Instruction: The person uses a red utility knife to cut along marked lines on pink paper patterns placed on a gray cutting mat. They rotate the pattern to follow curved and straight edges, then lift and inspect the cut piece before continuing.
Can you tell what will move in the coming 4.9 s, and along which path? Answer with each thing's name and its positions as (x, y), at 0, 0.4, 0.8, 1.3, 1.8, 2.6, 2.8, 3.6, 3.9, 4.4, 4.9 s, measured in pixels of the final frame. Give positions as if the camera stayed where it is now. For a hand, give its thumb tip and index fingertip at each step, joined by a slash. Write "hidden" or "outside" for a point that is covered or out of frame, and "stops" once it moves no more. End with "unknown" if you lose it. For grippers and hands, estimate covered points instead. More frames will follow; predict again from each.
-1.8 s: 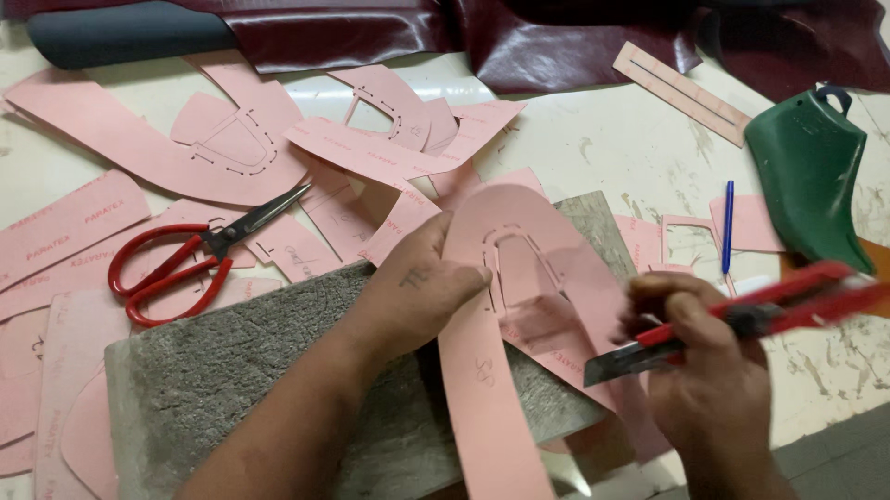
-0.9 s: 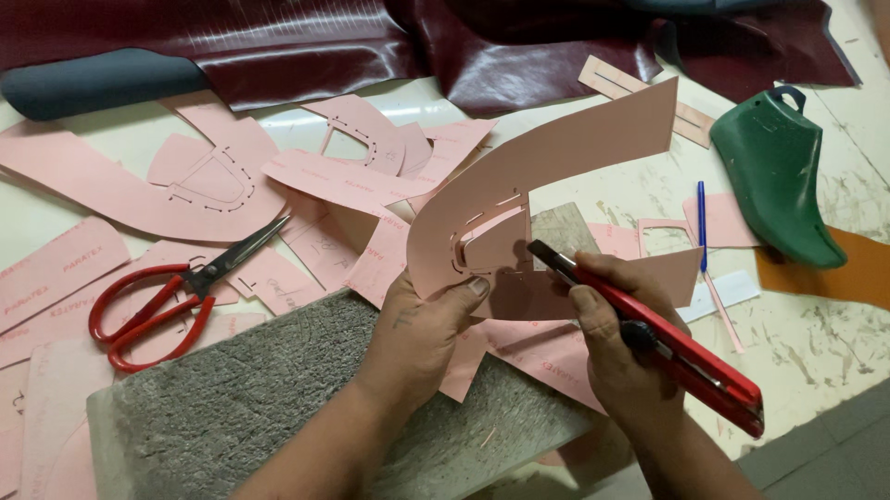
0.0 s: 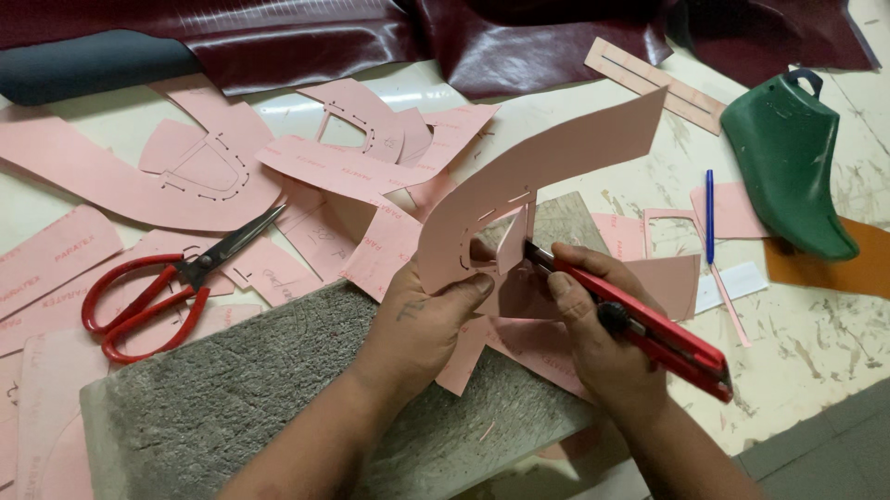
red utility knife: (633, 317) (665, 365) (637, 372) (644, 361) (746, 357) (624, 257) (622, 239) (639, 221) (712, 268) (635, 343) (633, 326)
U-shaped pink paper pattern marked 38: (448, 247) (440, 229) (463, 235) (471, 243) (459, 238) (461, 248) (449, 246) (496, 260) (497, 264) (493, 257) (487, 265)
small pink paper cutout: (512, 243) (499, 239) (525, 250) (525, 260) (517, 250) (662, 276) stops
left hand: (484, 278)/(497, 258) (474, 267)/(462, 225) (485, 270)/(491, 247) (486, 275)/(491, 253) (482, 263)/(487, 243) (469, 248)/(478, 244) (451, 252)/(453, 218) (447, 235)/(456, 225) (442, 238)/(456, 224) (442, 234)/(454, 222) (434, 237)/(446, 220)
right hand: (560, 284)/(563, 253) (584, 331)/(590, 290) (563, 336)/(564, 297) (567, 333)/(563, 300) (686, 305)/(679, 279) (551, 256)/(550, 230) (552, 251)/(544, 237) (572, 226)/(562, 222) (625, 236)/(631, 206) (559, 319)/(552, 295) (575, 303)/(551, 297)

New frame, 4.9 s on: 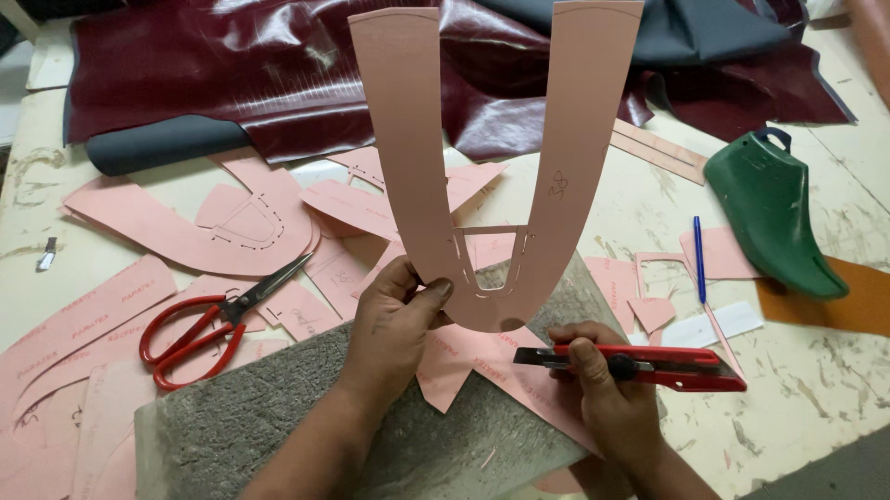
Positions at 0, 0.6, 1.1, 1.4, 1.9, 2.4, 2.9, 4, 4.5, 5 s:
red utility knife: (637, 365) (652, 382) (655, 383) (653, 384) (653, 386) (647, 373) (608, 369) (601, 377) stops
U-shaped pink paper pattern marked 38: (492, 306) (493, 324) (490, 331) (490, 332) (498, 311) (508, 320) (506, 324) (508, 330) stops
left hand: (444, 281)/(454, 265) (451, 285)/(467, 277) (450, 285)/(463, 272) (453, 285)/(466, 270) (456, 293)/(458, 275) (470, 308)/(472, 290) (475, 305)/(477, 286) (475, 309)/(478, 295) (470, 312)/(474, 286) (475, 310)/(477, 285)
right hand: (579, 342)/(557, 337) (611, 362)/(572, 352) (610, 366)/(571, 350) (609, 367)/(572, 351) (607, 367)/(573, 345) (583, 341)/(571, 309) (537, 332)/(537, 300) (532, 340)/(530, 316) (536, 345)/(535, 319) (538, 344)/(540, 316)

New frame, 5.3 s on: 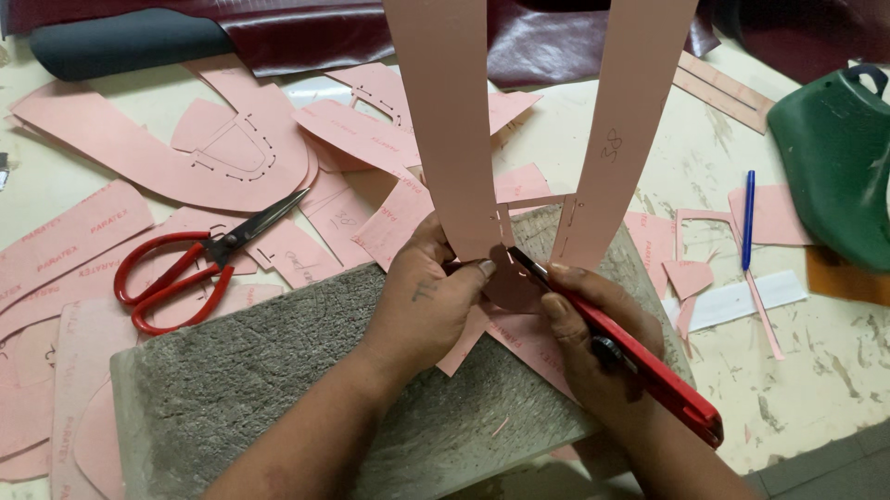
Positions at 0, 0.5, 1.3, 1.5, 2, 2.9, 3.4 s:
red utility knife: (622, 347) (682, 363) (639, 338) (632, 336) (619, 347) (629, 374) (619, 352)
left hand: (487, 263)/(491, 234) (488, 245)/(495, 241) (490, 250)/(496, 234) (496, 247)/(498, 228) (486, 251)/(491, 231) stops
right hand: (552, 305)/(559, 274) (603, 301)/(611, 283) (548, 305)/(564, 271) (544, 303)/(557, 274) (535, 299)/(540, 266) (543, 304)/(556, 275) (539, 306)/(550, 274)

